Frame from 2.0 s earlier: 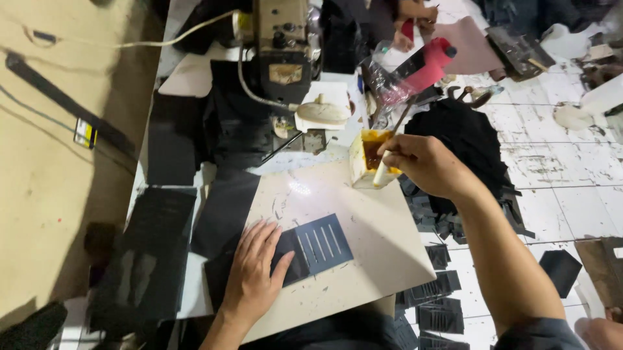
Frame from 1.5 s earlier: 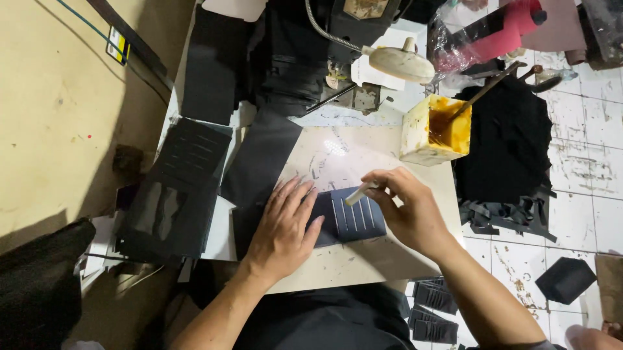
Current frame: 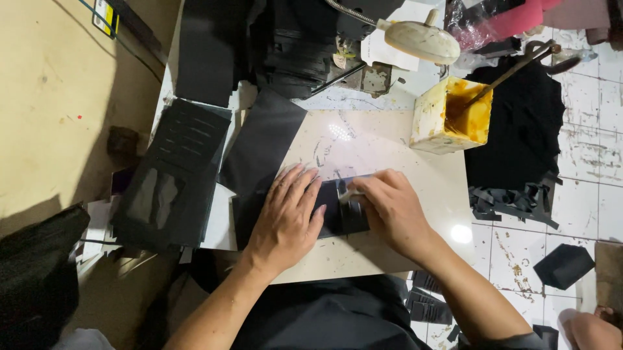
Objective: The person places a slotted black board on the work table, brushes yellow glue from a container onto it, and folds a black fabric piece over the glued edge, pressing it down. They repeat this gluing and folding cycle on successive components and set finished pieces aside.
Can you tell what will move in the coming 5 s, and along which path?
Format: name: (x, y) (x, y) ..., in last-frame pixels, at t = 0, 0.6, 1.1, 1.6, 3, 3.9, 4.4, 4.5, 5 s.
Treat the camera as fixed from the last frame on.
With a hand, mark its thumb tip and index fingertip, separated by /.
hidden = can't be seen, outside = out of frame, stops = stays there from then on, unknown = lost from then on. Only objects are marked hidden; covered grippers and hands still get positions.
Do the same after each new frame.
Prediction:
slotted black card-holder panel: (345, 206) (358, 196) (358, 193) (361, 199) (337, 157) stops
white glue applicator stick: (349, 195) (355, 229) (356, 208) (357, 229) (488, 124) (373, 178) (375, 225) (376, 236) (340, 189)
black fabric piece: (329, 208) (330, 208) (331, 206) (333, 209) (340, 229) stops
left hand: (326, 202)/(322, 176) (326, 201)/(322, 176) (328, 200)/(322, 175) (328, 201)/(322, 175) (301, 168)/(298, 130) (309, 164)/(307, 122) stops
right hand: (358, 193)/(347, 182) (361, 226)/(354, 219) (365, 206)/(357, 202) (361, 226)/(356, 221) (505, 119)/(505, 106) (376, 175)/(375, 164) (380, 223)/(375, 214) (382, 233)/(376, 225) (350, 188)/(346, 180)

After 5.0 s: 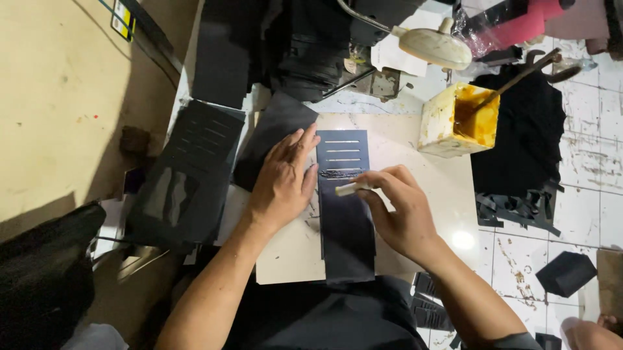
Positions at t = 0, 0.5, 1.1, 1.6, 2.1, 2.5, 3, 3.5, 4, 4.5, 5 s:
white glue applicator stick: (350, 189) (329, 177) (337, 244) (399, 121) (387, 118) (391, 124) stops
black fabric piece: (348, 231) (348, 231) (348, 231) (348, 231) (347, 228) (354, 228) (350, 220) (348, 211) (349, 203) stops
left hand: (317, 167)/(316, 123) (317, 166)/(316, 123) (315, 163)/(313, 122) (317, 204)/(317, 174) (339, 284)/(345, 274) (347, 270)/(354, 260) (336, 218)/(328, 224) (332, 208)/(317, 220) (330, 208)/(314, 221) (355, 242)/(333, 200) (352, 243)/(328, 199)
right hand: (359, 188)/(356, 180) (333, 174)/(331, 167) (345, 249)/(338, 235) (403, 152)/(396, 134) (391, 160)/(390, 134) (408, 295)/(391, 206) (370, 215)/(392, 170) (364, 201)/(381, 163) (364, 196)/(394, 154) stops

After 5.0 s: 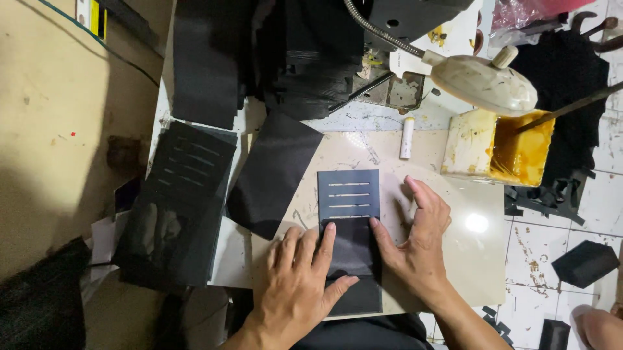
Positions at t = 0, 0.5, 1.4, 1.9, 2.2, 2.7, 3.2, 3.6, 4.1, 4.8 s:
slotted black card-holder panel: (349, 198) (349, 198) (349, 198) (349, 198) (349, 198) (349, 198) (342, 229) (370, 245) (386, 260) (377, 250)
white glue applicator stick: (407, 138) (407, 138) (407, 138) (407, 138) (407, 138) (407, 138) (397, 148) (394, 130) (535, 165) (482, 132)
black fabric piece: (351, 247) (361, 257) (337, 296) (368, 345) (368, 345) (337, 321) (317, 304) (324, 279) (356, 267) (343, 247)
left hand: (356, 278)/(330, 227) (354, 277)/(330, 231) (310, 240)/(326, 227) (371, 292)/(361, 237) outside/(388, 349) (332, 346)/(320, 347) (261, 307)/(267, 271) (250, 250)/(271, 231) (343, 282)/(347, 243) (343, 299)/(334, 246)
right hand: (374, 223)/(408, 179) (379, 218)/(418, 171) (326, 228)/(345, 194) (375, 226)/(400, 185) (375, 224)/(386, 182) (285, 272)/(294, 211) (397, 179)/(413, 154) (402, 164)/(396, 153) (574, 187)/(581, 168) (507, 134)/(506, 126)

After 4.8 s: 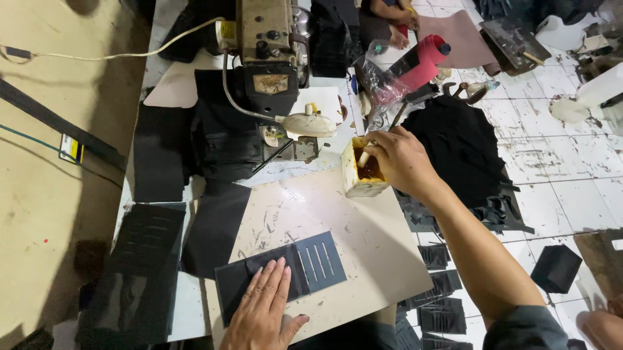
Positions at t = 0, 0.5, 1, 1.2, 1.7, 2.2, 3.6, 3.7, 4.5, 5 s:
slotted black card-holder panel: (316, 263) (316, 263) (316, 263) (316, 263) (316, 263) (316, 263) (316, 263) (316, 263) (312, 255) (280, 224)
white glue applicator stick: (367, 156) (362, 218) (299, 237) (297, 236) (305, 271) (303, 280) (298, 269) (305, 283) (372, 212) (377, 153)
left hand: (304, 317)/(288, 272) (283, 278)/(274, 248) (284, 271)/(271, 245) (284, 270)/(271, 245) (283, 268)/(270, 243) (283, 270)/(270, 242) (283, 271)/(272, 240) (283, 271)/(272, 240) (273, 270)/(269, 252) (285, 271)/(257, 231)
right hand: (370, 149)/(368, 144) (366, 203)/(358, 199) (302, 230)/(297, 226) (300, 231)/(294, 227) (311, 263)/(299, 263) (307, 273)/(296, 272) (301, 266)/(293, 266) (305, 278)/(298, 278) (385, 206)/(380, 201) (380, 149)/(376, 142)

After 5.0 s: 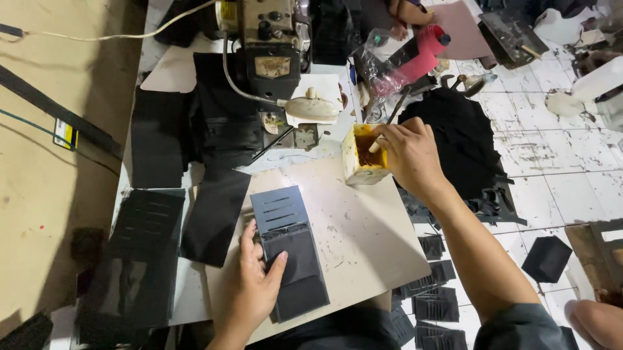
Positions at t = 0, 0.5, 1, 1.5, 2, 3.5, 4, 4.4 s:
white glue applicator stick: (378, 144) (373, 203) (311, 224) (316, 246) (330, 242) (318, 178) (305, 161) (309, 164)
black fabric piece: (215, 217) (215, 217) (215, 217) (215, 217) (215, 217) (215, 217) (215, 217) (219, 200)
left hand: (284, 259)/(256, 219) (247, 230)/(242, 204) (262, 223)/(259, 200) (262, 222)/(261, 202) (263, 222)/(261, 203) (259, 221)/(259, 202) (255, 219)/(251, 198) (229, 228)/(221, 212)
right hand: (382, 140)/(377, 133) (382, 192)/(375, 186) (318, 219)/(310, 213) (320, 241)/(314, 235) (341, 238)/(333, 236) (329, 193)/(319, 184) (305, 191)/(301, 174) (312, 186)/(308, 172)

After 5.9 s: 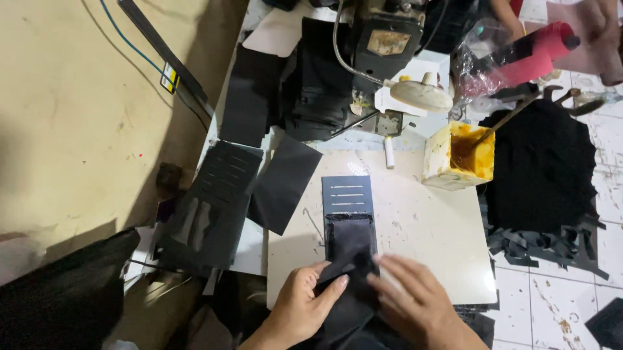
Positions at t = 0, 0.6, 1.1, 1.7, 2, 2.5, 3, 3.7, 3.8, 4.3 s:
black fabric piece: (349, 292) (371, 269) (356, 252) (353, 249) (353, 244) (354, 243) (353, 245) (353, 269) stops
left hand: (344, 283)/(349, 283) (352, 278)/(348, 282) (339, 231)/(328, 240) (338, 230)/(327, 240) (338, 231)/(326, 239) (338, 228)/(325, 239) (346, 248)/(335, 217) (336, 242)/(333, 221) (329, 237)/(329, 215) (316, 226)/(330, 206)
right hand: (380, 299)/(368, 274) (396, 278)/(414, 222) (373, 228)/(394, 190) (372, 228)/(391, 191) (375, 219)/(406, 180) (371, 218)/(397, 179) (371, 218)/(397, 179) (381, 211)/(408, 175) (370, 214)/(399, 174) (328, 272)/(336, 218)

